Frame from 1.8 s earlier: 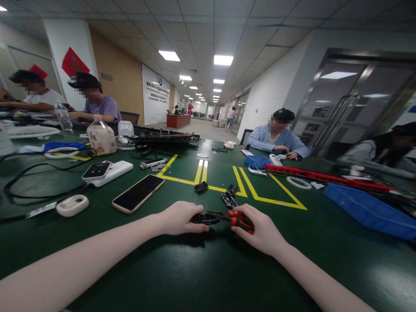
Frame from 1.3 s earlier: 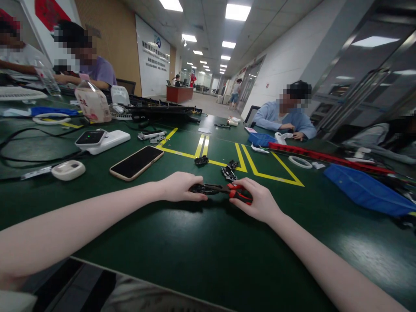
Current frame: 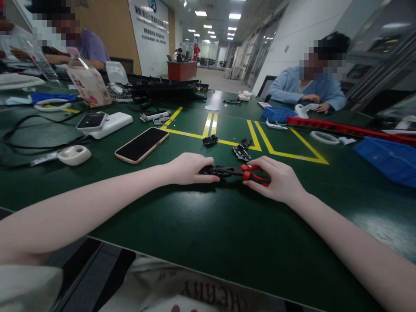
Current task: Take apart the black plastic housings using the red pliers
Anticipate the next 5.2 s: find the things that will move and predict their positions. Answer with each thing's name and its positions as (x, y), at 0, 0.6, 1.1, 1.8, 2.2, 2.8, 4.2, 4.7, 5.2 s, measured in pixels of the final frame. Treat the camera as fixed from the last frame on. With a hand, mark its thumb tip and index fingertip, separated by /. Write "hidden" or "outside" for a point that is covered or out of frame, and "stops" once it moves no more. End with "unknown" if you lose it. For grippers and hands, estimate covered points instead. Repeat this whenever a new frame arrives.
red-handled pliers: (246, 172) (246, 170) (247, 164) (247, 164) (246, 165) (244, 170) (246, 176) stops
left hand: (218, 178)/(206, 172) (216, 180)/(204, 170) (214, 178)/(202, 169) (214, 179)/(202, 170) (215, 181)/(203, 170) (214, 179)/(202, 170) (212, 181)/(205, 171) (212, 182)/(205, 171) (213, 182)/(214, 163)
right hand: (245, 181)/(248, 167) (245, 179)/(248, 163) (247, 172)/(253, 165) (246, 173)/(256, 174) (244, 172)/(247, 162) (243, 178)/(242, 162) (243, 183)/(244, 171) (241, 183)/(244, 171) (239, 185)/(244, 172)

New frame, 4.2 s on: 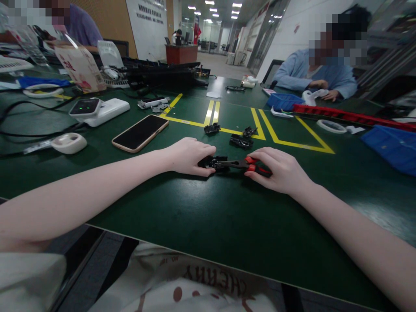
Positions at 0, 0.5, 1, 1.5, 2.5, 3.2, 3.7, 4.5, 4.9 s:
left hand: (214, 171)/(207, 160) (214, 171)/(207, 160) (216, 172)/(216, 152) (219, 169)/(212, 156) (220, 172)/(213, 163) stops

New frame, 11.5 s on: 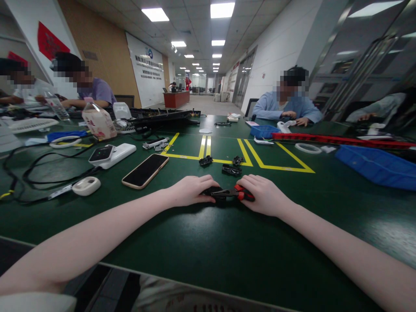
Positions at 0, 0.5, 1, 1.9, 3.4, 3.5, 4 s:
left hand: (214, 201)/(218, 188) (215, 201)/(218, 189) (216, 202)/(217, 191) (214, 203)/(216, 188) (211, 211)/(220, 180) (212, 210)/(219, 183) (211, 205)/(220, 181)

